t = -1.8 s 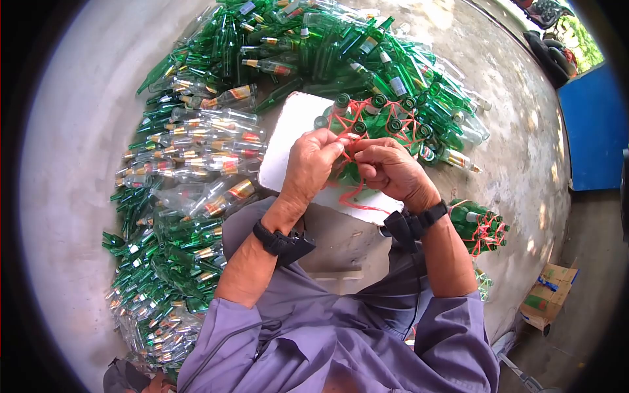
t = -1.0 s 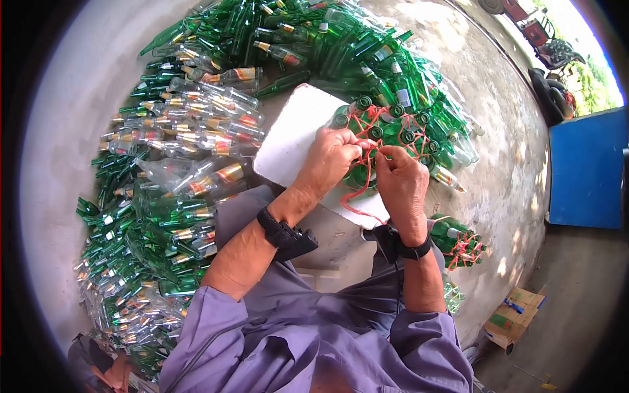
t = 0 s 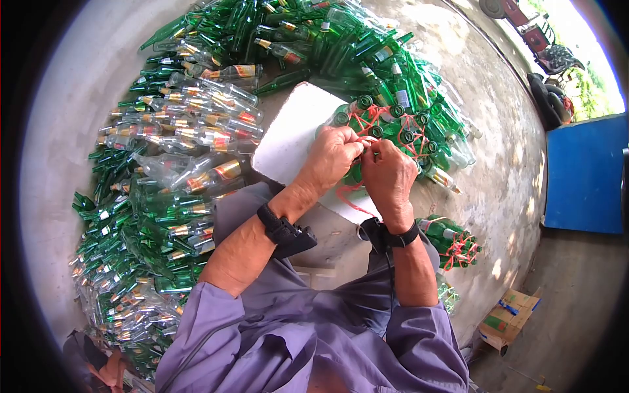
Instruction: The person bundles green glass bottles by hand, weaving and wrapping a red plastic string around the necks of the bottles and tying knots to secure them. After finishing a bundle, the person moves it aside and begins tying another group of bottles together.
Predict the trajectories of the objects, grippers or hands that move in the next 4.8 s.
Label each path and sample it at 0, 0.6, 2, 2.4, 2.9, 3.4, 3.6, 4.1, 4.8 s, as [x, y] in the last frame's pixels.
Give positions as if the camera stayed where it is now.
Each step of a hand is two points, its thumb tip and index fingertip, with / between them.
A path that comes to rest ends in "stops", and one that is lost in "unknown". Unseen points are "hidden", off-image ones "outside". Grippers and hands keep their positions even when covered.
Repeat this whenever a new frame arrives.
red plastic string: [366, 145] [365, 161] [370, 169] stops
left hand: [358, 146]/[360, 151] [363, 144]/[364, 149] [365, 154]/[360, 152] [364, 152]/[361, 152] [364, 153]/[361, 153] [365, 150]/[363, 148] [364, 151]/[364, 149] [355, 162]/[363, 152] [356, 162]/[363, 151]
right hand: [370, 149]/[376, 155] [369, 172]/[367, 178] [349, 222]/[350, 224] [345, 232]/[347, 234] [329, 233]/[331, 236] [352, 213]/[353, 207] [381, 197]/[380, 197] [364, 188]/[361, 203] [348, 203]/[351, 217]

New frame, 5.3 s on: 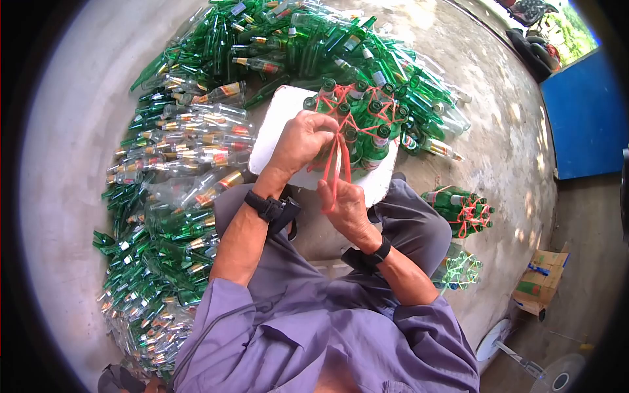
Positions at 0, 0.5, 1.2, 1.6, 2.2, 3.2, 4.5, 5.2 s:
left hand: [329, 137]/[334, 127] [329, 137]/[333, 127] [331, 138]/[334, 128] [330, 138]/[336, 129] [330, 139]/[337, 129] [314, 120]/[319, 111] [319, 117]/[324, 111] [328, 117]/[333, 112]
right hand: [320, 183]/[325, 196] [350, 196]/[348, 202] [339, 248]/[345, 256] [399, 220]/[389, 229] [414, 112]/[420, 104] [381, 139]/[392, 118] [347, 139]/[347, 104] [339, 126]/[343, 104]

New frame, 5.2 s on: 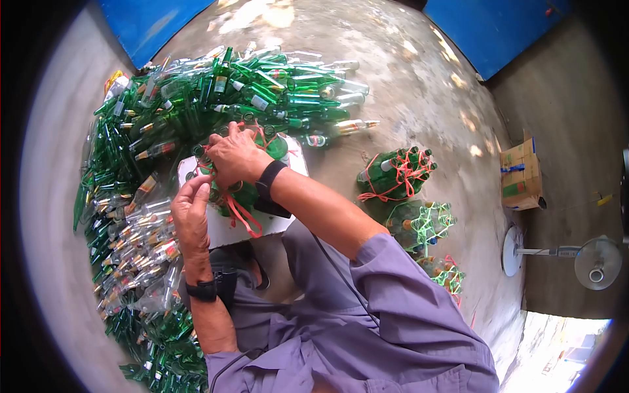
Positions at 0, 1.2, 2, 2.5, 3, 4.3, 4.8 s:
bundle of green glass bottles: [241, 169] [235, 177] [244, 179] [262, 179] [330, 195] [374, 259] [379, 278]
red plastic string: [230, 199] [233, 193] [253, 199] [279, 186] [348, 205] [380, 275] [383, 289]
left hand: [205, 185]/[208, 177] [208, 181]/[214, 176] [207, 182]/[217, 180] [209, 187]/[217, 185] [218, 190]/[226, 190] [247, 191]/[253, 191] [251, 193]/[256, 192]
right hand: [224, 181]/[219, 158] [215, 180]/[223, 158] [231, 185]/[232, 166] [273, 174]/[270, 159] [353, 197]/[353, 182] [382, 275]/[387, 262] [388, 292]/[392, 284]

